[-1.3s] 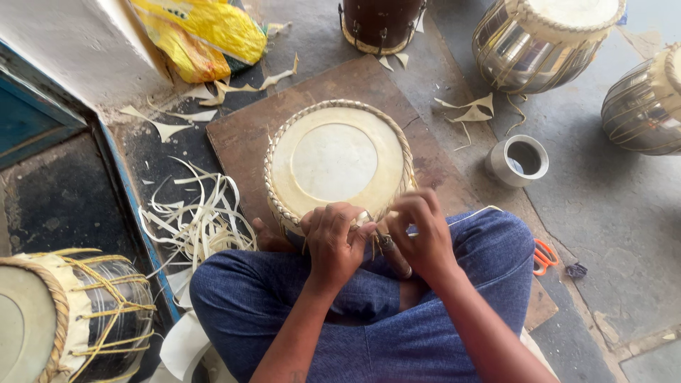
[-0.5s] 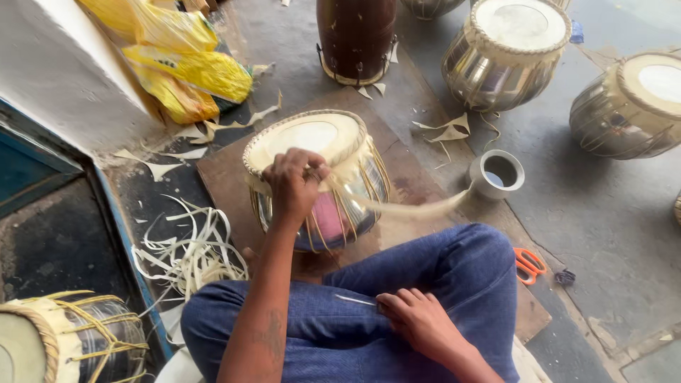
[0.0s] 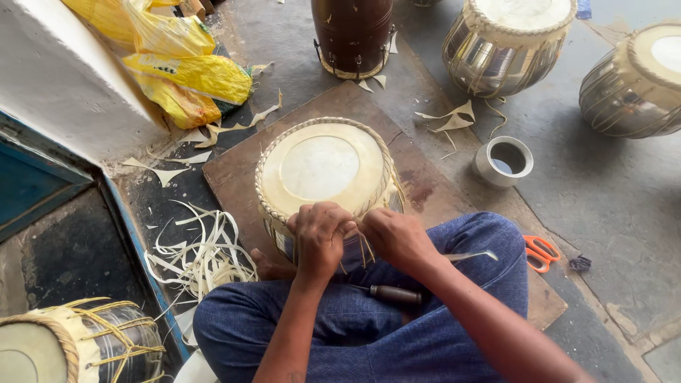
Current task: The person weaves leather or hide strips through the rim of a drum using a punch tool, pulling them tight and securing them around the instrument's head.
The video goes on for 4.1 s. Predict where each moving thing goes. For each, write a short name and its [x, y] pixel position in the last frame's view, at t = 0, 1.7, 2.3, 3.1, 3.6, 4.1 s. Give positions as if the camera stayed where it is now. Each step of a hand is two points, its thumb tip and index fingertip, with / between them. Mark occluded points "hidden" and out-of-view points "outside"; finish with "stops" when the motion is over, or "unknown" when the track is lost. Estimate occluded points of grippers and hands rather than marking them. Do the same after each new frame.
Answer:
metal drum with cream hide head and braided rim: [327, 183] [315, 180] [303, 174] [301, 173] [304, 185] [307, 194]
punch awl with dark wooden handle: [389, 294] hidden [346, 159] [337, 189] [333, 204] [321, 190]
long cream hide lacing strip: [452, 256] [382, 309] stops
left hand: [353, 221]/[348, 217] [322, 233]/[321, 224] [328, 232]/[321, 225] [314, 230]/[309, 219] [304, 223]/[304, 215] [292, 250]/[288, 242]
right hand: [365, 226]/[373, 225] [459, 145]/[475, 126] [320, 153]/[326, 155] [269, 162]/[286, 183] [304, 154]/[296, 163] [330, 172]/[340, 161]

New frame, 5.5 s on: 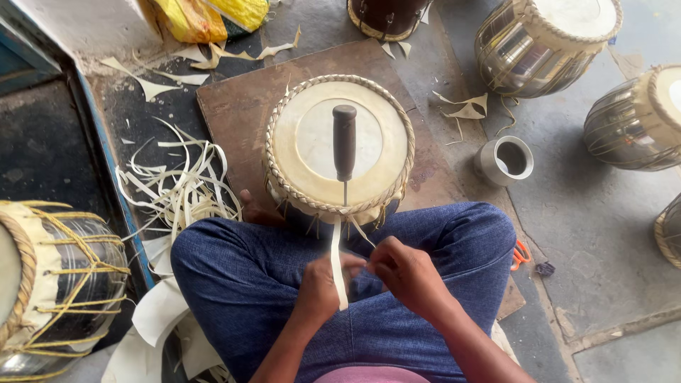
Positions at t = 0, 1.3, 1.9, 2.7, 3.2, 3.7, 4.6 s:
metal drum with cream hide head and braided rim: [338, 151] [338, 151] [338, 151] [365, 143] [380, 138] [396, 134] [383, 133]
punch awl with dark wooden handle: [344, 148] [336, 142] [363, 148] [344, 142] hidden hidden hidden
long cream hide lacing strip: [338, 271] [354, 268] [349, 263] [372, 254] hidden hidden [443, 146]
left hand: [352, 266]/[362, 259] [346, 225]/[347, 223] [346, 221]/[344, 218] [354, 232]/[362, 220] unknown
right hand: [373, 265]/[377, 260] [320, 129]/[326, 102] [356, 126]/[349, 112] [347, 144]/[374, 102] [396, 192]/[397, 176] [357, 205]/[350, 192] [403, 298]/[401, 292]

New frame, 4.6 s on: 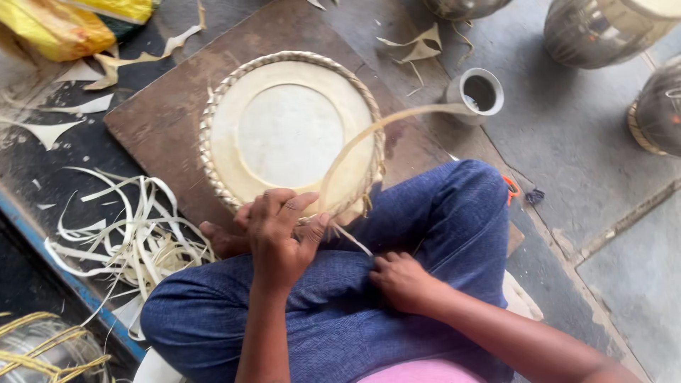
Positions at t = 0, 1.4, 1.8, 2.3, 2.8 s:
metal drum with cream hide head and braided rim: [292, 140] [277, 132] [246, 126] [243, 114] [288, 161]
punch awl with dark wooden handle: hidden [476, 124] [315, 125] [308, 145] [302, 162]
long cream hide lacing strip: [375, 127] [381, 111] stops
left hand: [326, 214]/[316, 198] [321, 207]/[315, 209] [322, 211]/[318, 211] [300, 213]/[294, 198] [283, 193]/[284, 186]
right hand: [379, 285]/[376, 279] [490, 46]/[493, 39] [310, 100]/[319, 90] [228, 143]/[232, 151] [283, 99]/[258, 112]

